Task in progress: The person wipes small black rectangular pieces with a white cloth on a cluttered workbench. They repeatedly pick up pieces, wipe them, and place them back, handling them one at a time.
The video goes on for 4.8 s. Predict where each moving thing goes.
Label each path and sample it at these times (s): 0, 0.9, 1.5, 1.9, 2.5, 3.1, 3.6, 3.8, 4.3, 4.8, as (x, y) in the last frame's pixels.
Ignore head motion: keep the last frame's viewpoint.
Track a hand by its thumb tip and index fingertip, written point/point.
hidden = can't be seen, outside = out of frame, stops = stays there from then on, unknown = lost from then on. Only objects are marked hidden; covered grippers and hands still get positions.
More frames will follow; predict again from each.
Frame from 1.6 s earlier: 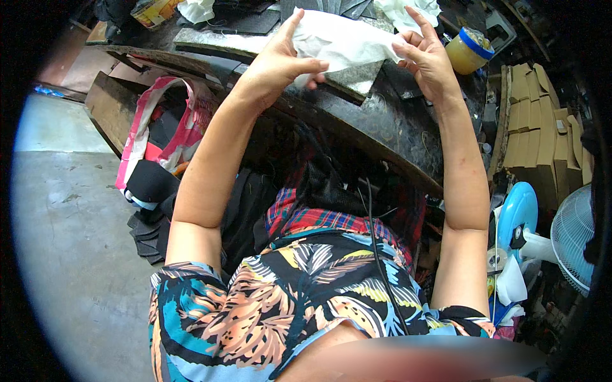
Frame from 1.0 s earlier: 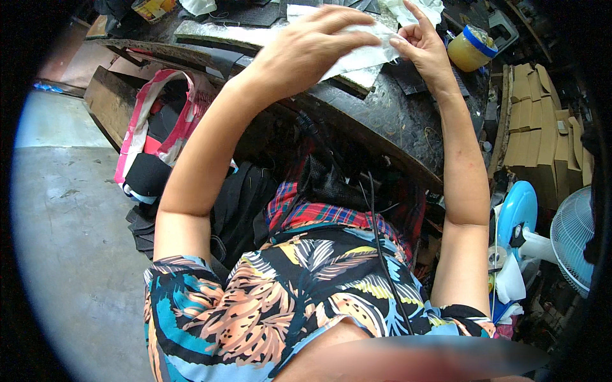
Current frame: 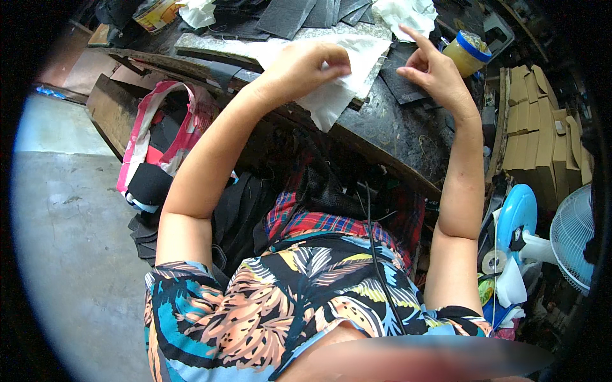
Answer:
white cloth piece: (344, 76) (373, 120) (366, 107) (354, 85) (348, 67) (341, 51) (348, 58) (373, 85) (347, 58) (312, 39)
left hand: (345, 74)/(343, 66) (340, 32)/(362, 61) (327, 71)/(332, 80) (298, 39)/(305, 43) (355, 36)/(360, 30) (344, 102)/(356, 87) (345, 67)/(350, 46) (325, 50)/(329, 5) (328, 24)/(328, 11) (370, 74)/(376, 50)
right hand: (399, 70)/(399, 24) (401, 63)/(396, 18) (408, 69)/(398, 32) (411, 56)/(407, 23) (418, 36)/(419, 16) (404, 56)/(402, 16) (371, 73)/(372, 19) (398, 46)/(407, 10) (427, 64)/(427, 45) (433, 70)/(415, 46)

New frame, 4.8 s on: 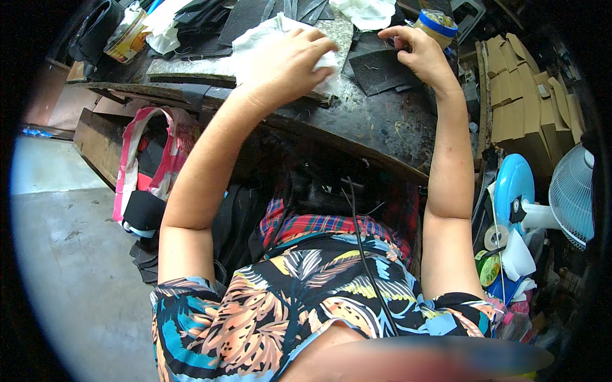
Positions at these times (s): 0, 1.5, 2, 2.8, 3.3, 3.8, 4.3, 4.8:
white cloth piece: (273, 46) (294, 66) (297, 65) (299, 69) (300, 67) (298, 67) (292, 67) (290, 68)
black rectangular piece: (379, 70) (355, 55) (350, 53) (345, 57) (345, 61) stops
left hand: (335, 69)/(338, 45) (311, 76)/(318, 35) (318, 92)/(305, 22) (315, 90)/(318, 40) (316, 92)/(316, 38) (317, 95)/(321, 41) (323, 84)/(320, 44) (331, 69)/(313, 29)
right hand: (401, 55)/(379, 34) (365, 44)/(363, 25) (350, 40)/(346, 25) (343, 48)/(343, 23) (343, 51)/(340, 20) (342, 53)/(331, 40) (343, 50)/(344, 23) (336, 39)/(332, 25)

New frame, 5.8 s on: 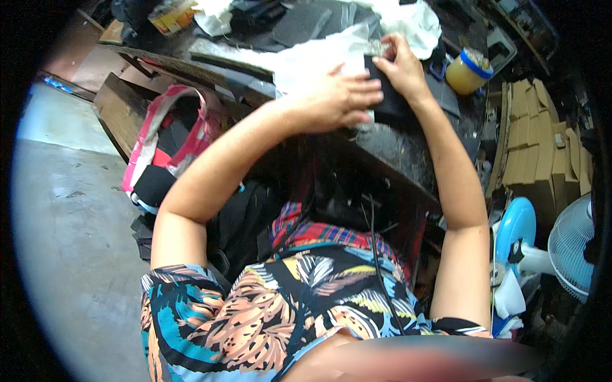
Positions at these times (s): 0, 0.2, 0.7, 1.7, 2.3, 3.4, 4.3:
white cloth piece: (320, 67) (320, 63) outside outside outside outside hidden
white cloth piece: (413, 26) (413, 26) (413, 26) (419, 24) (408, 17) (454, 59) (362, 72)
left hand: (366, 118)/(379, 94) (384, 105)/(375, 82) outside (403, 52)/(419, 31) outside (378, 37)/(382, 18) (362, 54)/(373, 37)
right hand: (375, 58)/(384, 40) (379, 56)/(388, 37) (432, 40)/(432, 28) (426, 46)/(454, 25) (438, 40)/(463, 31) (473, 50)/(461, 28) (418, 51)/(417, 25)

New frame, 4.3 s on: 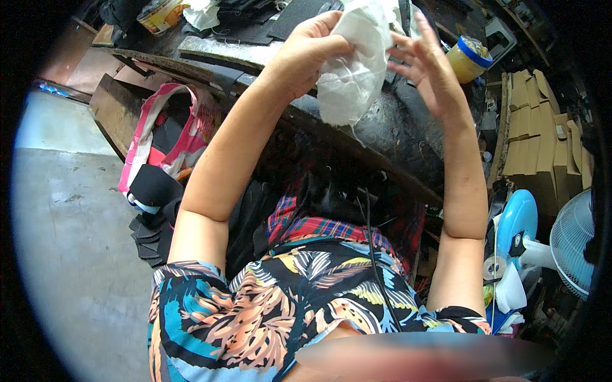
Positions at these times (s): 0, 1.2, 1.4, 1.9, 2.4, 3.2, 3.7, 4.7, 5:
white cloth piece: (354, 65) (347, 64) (356, 74) (329, 80) (331, 77) (327, 77) (332, 76) (337, 78) (334, 74)
left hand: (353, 47)/(365, 30) (349, 115)/(353, 89) (364, 92)/(367, 77) (363, 82)/(367, 62) (313, 39)/(306, 22) (307, 32)/(301, 27) (302, 33)/(298, 29) (361, 90)/(360, 22) (358, 96)/(360, 21)
right hand: (412, 42)/(411, 16) (398, 58)/(399, 32) (391, 56)/(391, 30) (386, 55)/(389, 21) (383, 55)/(387, 17) (378, 58)/(380, 22) (377, 62)/(376, 23) (395, 51)/(395, 37) (384, 54)/(386, 45)

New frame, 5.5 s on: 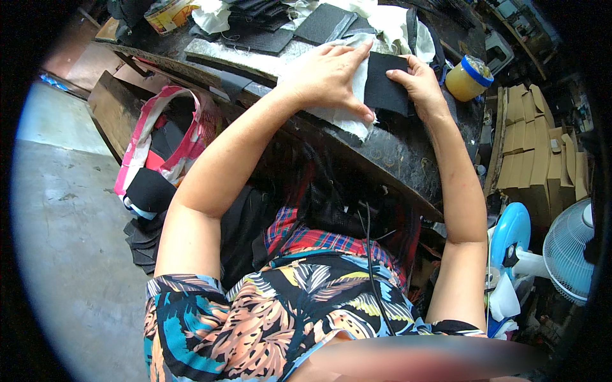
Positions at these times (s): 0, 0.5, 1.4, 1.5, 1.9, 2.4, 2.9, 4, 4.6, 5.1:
white cloth piece: (339, 94) (339, 92) (344, 99) (343, 95) (340, 103) (337, 104) (333, 90) (199, 9) stops
black rectangular piece: (387, 84) (389, 83) (385, 82) (385, 81) (385, 98) (379, 97) (382, 101) outside stops
left hand: (363, 113)/(367, 39) (363, 113)/(369, 56) (367, 105)/(375, 47) (371, 106)/(373, 50) (367, 111)/(368, 58) (365, 112)/(361, 66) (310, 83)/(288, 70) outside (392, 54)/(396, 45) (385, 53)/(391, 37)
right hand: (387, 71)/(388, 61) (386, 72)/(388, 55) (390, 113)/(378, 98) (388, 114)/(378, 100) (395, 86)/(387, 67) (387, 85)/(375, 60) (390, 89)/(382, 54) (418, 74)/(430, 43) (416, 72)/(435, 40) (416, 76)/(431, 36)

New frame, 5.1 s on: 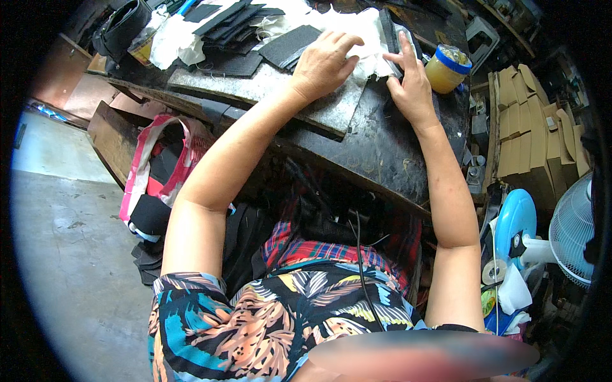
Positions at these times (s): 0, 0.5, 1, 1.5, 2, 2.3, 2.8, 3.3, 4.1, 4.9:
white cloth piece: (365, 38) (365, 47) (373, 65) (373, 62) (371, 46) (373, 37) outside (368, 70) (340, 95) (317, 90)
left hand: (357, 58)/(361, 41) (349, 57)/(345, 51) (352, 50)/(342, 45) (324, 25)/(319, 25) (367, 57)/(364, 52) (372, 64)/(366, 45) (370, 78)/(364, 55) (364, 73)/(351, 14) (321, 87)/(304, 49) (288, 140)/(307, 128)
right hand: (393, 76)/(401, 32) (368, 76)/(386, 31) (375, 70)/(382, 31) (393, 63)/(387, 29) (393, 56)/(398, 12) (390, 28)/(385, 0) outside (383, 20)/outside (364, 69)/(364, 34) (381, 79)/(354, 57)

